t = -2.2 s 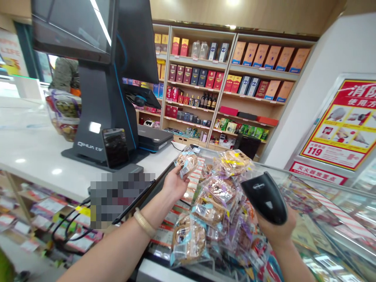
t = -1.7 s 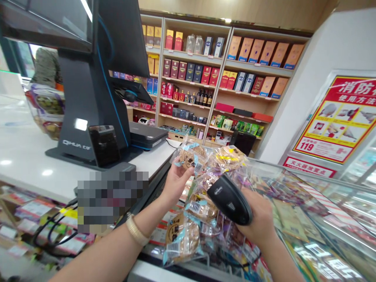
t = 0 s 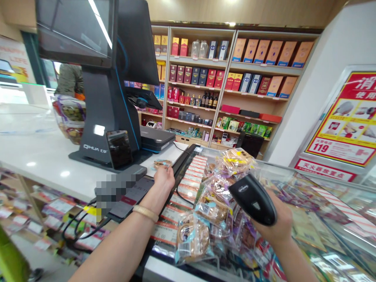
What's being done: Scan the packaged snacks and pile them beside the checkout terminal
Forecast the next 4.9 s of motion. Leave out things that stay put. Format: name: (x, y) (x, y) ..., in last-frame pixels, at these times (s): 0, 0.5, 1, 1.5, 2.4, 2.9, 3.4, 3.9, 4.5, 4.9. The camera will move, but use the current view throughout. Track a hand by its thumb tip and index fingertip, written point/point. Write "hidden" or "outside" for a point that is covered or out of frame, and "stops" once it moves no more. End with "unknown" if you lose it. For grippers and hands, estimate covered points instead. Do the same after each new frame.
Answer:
black barcode scanner: (254, 200) (259, 196) (261, 192) (260, 193) (244, 197) (248, 199) (248, 199) (252, 196) (251, 198) (245, 197)
purple-trimmed snack packet: (220, 188) (220, 188) (227, 190) (213, 175) (207, 161) (158, 163) (160, 163) (163, 162) stops
blue-trimmed snack packet: (193, 237) (193, 237) (193, 237) (193, 237) (193, 237) (193, 237) (193, 237) (193, 237) (189, 234) (180, 201)
left hand: (168, 167)/(163, 164) (184, 161)/(184, 161) (210, 178)/(204, 188) (198, 165)/(194, 170) (190, 159)/(185, 165) (157, 160)/(156, 164) unknown
right hand: (251, 206)/(252, 195) (254, 203)/(257, 196) (255, 198)/(258, 190) (255, 202)/(257, 194) (246, 204)/(250, 209) (250, 205)/(249, 206) (251, 204)/(251, 208) (252, 204)/(252, 203) (249, 204)/(251, 206) (245, 205)/(245, 202)

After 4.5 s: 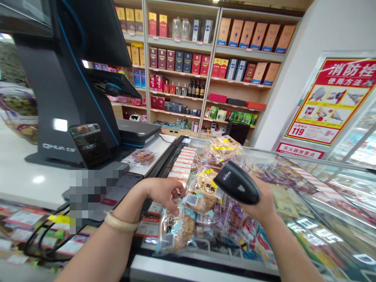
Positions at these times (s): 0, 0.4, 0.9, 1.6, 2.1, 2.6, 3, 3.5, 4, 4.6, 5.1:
black barcode scanner: (237, 184) (232, 184) (228, 184) (221, 184) (226, 183) (227, 183) (227, 183) (227, 184) (226, 186) (220, 189) (224, 187)
blue-trimmed snack packet: (176, 229) (165, 197) (174, 153) (190, 156) (162, 155) (142, 155) (140, 155) (140, 155) (140, 155) (140, 155) hidden
yellow-trimmed snack packet: (207, 183) (207, 183) (207, 183) (207, 183) (207, 183) (207, 183) (207, 183) (149, 220) (179, 167) (183, 169) (162, 152)
left hand: (176, 217)/(183, 201) (171, 182)/(172, 179) (170, 150)/(168, 150) (180, 154)/(177, 147) unknown
right hand: (236, 190)/(238, 191) (232, 191)/(232, 189) (230, 193)/(230, 192) (226, 193)/(224, 190) (230, 192)/(227, 188) (229, 192)/(228, 189) (230, 191)/(228, 189) (231, 192)/(228, 191) (229, 194)/(229, 195) (226, 198)/(224, 195) (229, 195)/(225, 191)

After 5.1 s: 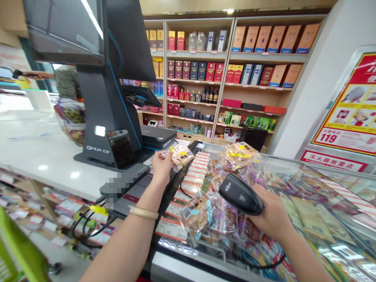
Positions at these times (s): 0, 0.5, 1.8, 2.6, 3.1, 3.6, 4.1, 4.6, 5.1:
yellow-trimmed snack packet: (180, 156) (160, 155) (162, 155) (162, 155) (162, 155) hidden hidden hidden hidden
blue-trimmed snack packet: (197, 216) (197, 216) (192, 215) (204, 165) (205, 165) (166, 152) (163, 153) (159, 155) (161, 152)
left hand: (171, 151)/(168, 153) (160, 158)/(144, 150) (198, 208)/(197, 201) (199, 166)/(194, 164) (200, 166)/(195, 164) (170, 151)/(165, 153) unknown

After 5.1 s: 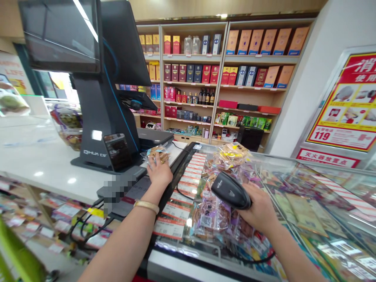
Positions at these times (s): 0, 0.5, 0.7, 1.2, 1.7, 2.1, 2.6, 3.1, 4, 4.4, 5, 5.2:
black barcode scanner: (231, 191) (229, 190) (237, 185) (260, 172) (258, 173) (247, 179) (240, 183) (240, 182) (249, 183) (248, 183) (246, 183) (244, 183)
yellow-trimmed snack packet: (233, 154) (233, 154) (233, 154) (236, 153) (230, 162) (225, 168) (220, 170) (220, 170) (173, 161) (174, 162) stops
left hand: (167, 170)/(167, 164) (168, 161)/(169, 154) (193, 153)/(192, 147) (231, 150)/(224, 149) (226, 166)/(216, 155) (219, 173)/(215, 166) (217, 173)/(210, 170) (217, 174)/(211, 169) (171, 159)/(170, 160) unknown
right hand: (238, 200)/(234, 195) (236, 200)/(233, 194) (242, 194)/(241, 192) (256, 180)/(258, 182) (255, 182)/(257, 182) (245, 188)/(246, 184) (241, 191)/(243, 193) (241, 191)/(241, 188) (247, 191)/(250, 192) (245, 191)/(249, 192) stops

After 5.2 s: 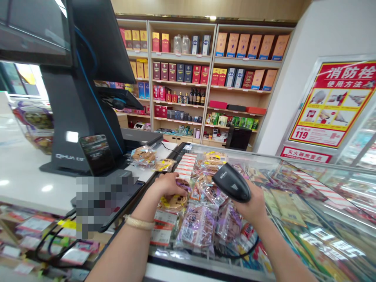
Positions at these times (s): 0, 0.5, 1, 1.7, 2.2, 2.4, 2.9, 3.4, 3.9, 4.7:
purple-trimmed snack packet: (182, 186) (183, 159) (194, 161) (179, 159) (166, 164) (165, 164) stops
yellow-trimmed snack packet: (173, 201) (173, 201) (173, 201) (173, 201) (173, 201) (173, 201) (173, 201) (174, 196) (170, 155) (189, 158)
left hand: (183, 190)/(179, 176) (173, 150)/(186, 156) (199, 166)/(198, 159) (183, 162)/(182, 156) (165, 163)/(173, 162) (167, 163)/(173, 162) (186, 194)/(185, 184) (183, 196)/(177, 186) (166, 155)/(169, 156) (187, 160)/(180, 156)

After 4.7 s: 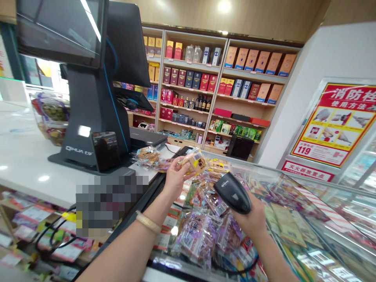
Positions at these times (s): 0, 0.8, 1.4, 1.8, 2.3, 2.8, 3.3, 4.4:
yellow-trimmed snack packet: (195, 163) (200, 166) (173, 161) (167, 164) stops
purple-trimmed snack packet: (197, 235) (197, 235) (197, 235) (197, 235) (197, 235) (197, 237) (196, 238) (197, 166)
left hand: (192, 164)/(185, 160) (202, 172)/(197, 164) (175, 166)/(172, 160) (171, 165)/(171, 166) (179, 164)/(176, 166) (198, 232)/(207, 212) (196, 240)/(205, 217) (192, 164)/(189, 163)

